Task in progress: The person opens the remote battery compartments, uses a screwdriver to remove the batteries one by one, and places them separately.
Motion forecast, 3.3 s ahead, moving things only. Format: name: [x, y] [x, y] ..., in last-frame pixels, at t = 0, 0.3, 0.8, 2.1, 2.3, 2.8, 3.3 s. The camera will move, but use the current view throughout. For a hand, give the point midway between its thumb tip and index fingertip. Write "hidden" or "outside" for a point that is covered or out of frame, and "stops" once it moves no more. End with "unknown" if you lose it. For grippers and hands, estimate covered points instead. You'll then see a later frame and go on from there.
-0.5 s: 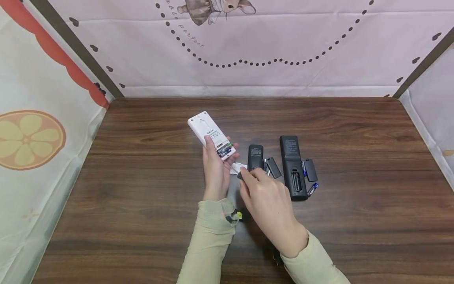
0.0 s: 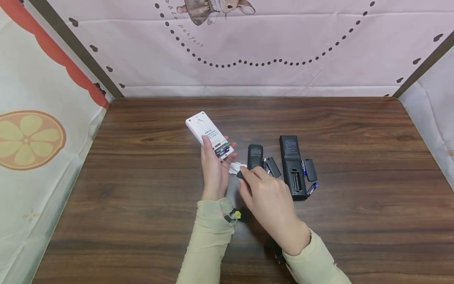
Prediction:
white remote control: [209, 135] [205, 131] [209, 129] [227, 130] [230, 130] [229, 133] [214, 129]
black-handled screwdriver: [240, 174] [243, 164] [266, 148] [267, 149] [267, 149] [265, 153] [282, 149]
green battery: [222, 147] [217, 140] [224, 142] [243, 159] stops
blue and silver battery: [223, 151] [217, 143] [220, 146] [235, 147] [238, 147] [236, 151] [236, 151]
left hand: [200, 135] [198, 130] [207, 133] [218, 134] [220, 134] [219, 137] [208, 132]
right hand: [232, 175] [235, 164] [257, 149] [258, 149] [258, 149] [256, 153] [273, 149]

